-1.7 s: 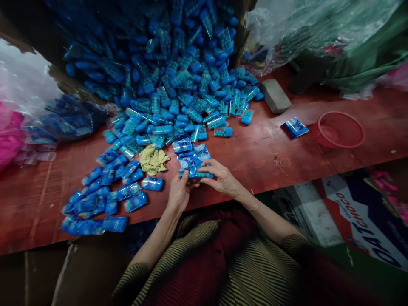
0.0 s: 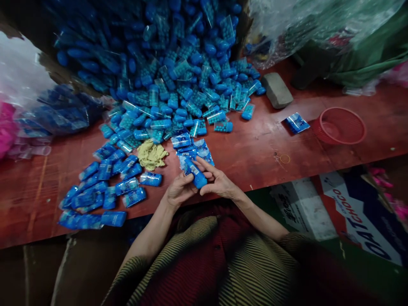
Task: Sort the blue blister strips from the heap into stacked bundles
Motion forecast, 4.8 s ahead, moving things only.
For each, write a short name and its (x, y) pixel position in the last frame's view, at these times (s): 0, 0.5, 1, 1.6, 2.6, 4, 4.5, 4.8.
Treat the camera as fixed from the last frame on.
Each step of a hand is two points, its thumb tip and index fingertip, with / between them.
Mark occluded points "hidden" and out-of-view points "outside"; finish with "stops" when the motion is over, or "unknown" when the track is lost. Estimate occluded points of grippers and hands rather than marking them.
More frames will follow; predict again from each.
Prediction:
blue candy bottle: (196, 175) (199, 175) (198, 175) (141, 179) stops
blue printed plastic sleeve: (194, 172) (196, 173) (196, 172) (141, 179) stops
blue printed plastic sleeve: hidden hidden hidden (198, 163) (197, 171) (196, 169) (195, 171) (192, 164)
left hand: (198, 173)/(199, 168) (202, 173)/(204, 170) (197, 172)/(202, 169) (179, 171)/(184, 170) (195, 167)/(191, 171) (191, 166)/(190, 170) (192, 170)/(190, 176) (194, 172)/(194, 171)
right hand: (197, 196)/(193, 158) (200, 189)/(196, 157) (199, 192)/(194, 159) (199, 159)/(200, 151) (197, 162)/(201, 164) (203, 162)/(205, 173) (195, 173)/(193, 161) (198, 165)/(200, 155)

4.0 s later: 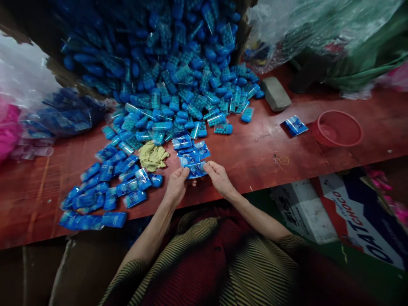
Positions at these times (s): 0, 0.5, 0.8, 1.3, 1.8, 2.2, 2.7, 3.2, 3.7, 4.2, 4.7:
blue candy bottle: (223, 128) (223, 128) (223, 128) (223, 128) (223, 128) (223, 128) (210, 155) (210, 168) (206, 172) (202, 172) (200, 175)
blue printed plastic sleeve: (196, 170) (196, 172) (193, 165) (197, 170) (194, 168) (191, 164) (190, 165) (193, 168) (193, 172) (191, 167) (195, 174)
left hand: (192, 166)/(191, 171) (192, 171)/(191, 177) (195, 173)/(195, 172) (197, 175)/(194, 173) (191, 167)/(191, 166) (189, 164)/(189, 170) (186, 163)/(188, 169) (189, 165)/(190, 173) (187, 165)/(189, 174) (194, 165)/(191, 164) (194, 169)/(194, 164)
right hand: (203, 163)/(205, 173) (196, 174)/(194, 162) (199, 166)/(201, 157) (197, 167)/(202, 172) (198, 163)/(202, 172) (211, 143)/(211, 137) (209, 160)/(208, 155) (206, 174)/(204, 165) (202, 178)/(201, 168) (198, 177)/(197, 167) (203, 179)/(200, 162)

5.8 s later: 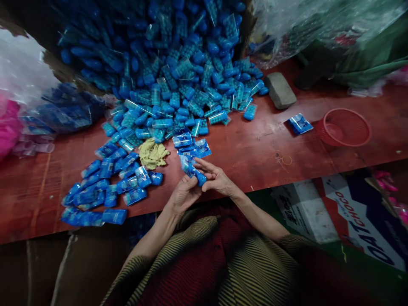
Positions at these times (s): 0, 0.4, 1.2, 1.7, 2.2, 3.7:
blue candy bottle: (196, 175) (186, 173) hidden hidden hidden hidden
blue printed plastic sleeve: (193, 172) (184, 171) hidden hidden hidden hidden
left hand: (198, 176)/(202, 173) (182, 169)/(190, 170) (172, 171)/(170, 159) (165, 175)/(161, 167) (182, 166)/(181, 165) (195, 161)/(193, 162)
right hand: (199, 193)/(192, 159) (190, 189)/(188, 159) (194, 165)/(194, 162) (194, 162)/(195, 160) (191, 164)/(193, 160) (196, 156)/(200, 165)

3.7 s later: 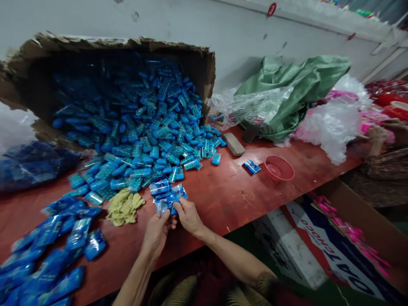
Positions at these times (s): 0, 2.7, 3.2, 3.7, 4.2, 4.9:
right hand: (174, 203)/(178, 212) (202, 127)/(201, 121) (207, 132)/(208, 128) (207, 149)/(206, 144) (225, 149)/(226, 142) (185, 186)/(190, 176)

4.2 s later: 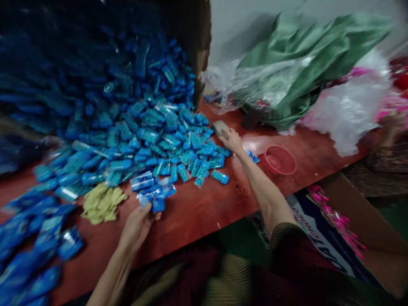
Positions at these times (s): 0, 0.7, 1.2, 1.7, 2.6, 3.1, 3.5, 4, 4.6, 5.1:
blue candy bottle: hidden hidden (177, 178) (158, 239) (156, 238) (166, 233) (163, 234) (165, 235) (164, 234) (152, 239)
blue printed plastic sleeve: (152, 200) (149, 211) (139, 224) (143, 233) (140, 235) (144, 233) (145, 235) (144, 237) (148, 235) (145, 234)
left hand: (154, 206)/(153, 207) (145, 219)/(143, 227) (137, 227)/(137, 236) (136, 229)/(140, 241) (130, 235)/(138, 247) (134, 229)/(140, 241) (134, 231)/(143, 242) (132, 236)/(140, 239) (135, 234)/(144, 235) (147, 224)/(148, 226)
right hand: (220, 139)/(222, 130) (171, 182)/(178, 171) (178, 183)/(177, 173) (161, 237)/(162, 226) (163, 242)/(152, 236) (171, 233)/(167, 220) (168, 237)/(165, 223) (168, 237)/(165, 224) (166, 236)/(162, 223) (156, 249)/(148, 238)

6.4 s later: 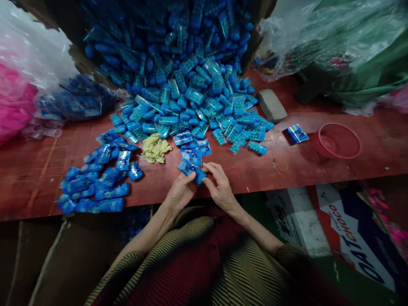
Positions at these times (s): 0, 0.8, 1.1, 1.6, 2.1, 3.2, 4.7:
left hand: (198, 171)/(199, 167) (195, 170)/(197, 167) (199, 170)/(202, 167) (200, 172)/(201, 168) (202, 174)/(202, 170) (202, 171)/(206, 170) (202, 168)/(208, 170)
right hand: (204, 178)/(201, 163) (204, 181)/(204, 159) (201, 187)/(202, 160) (205, 176)/(202, 161) stops

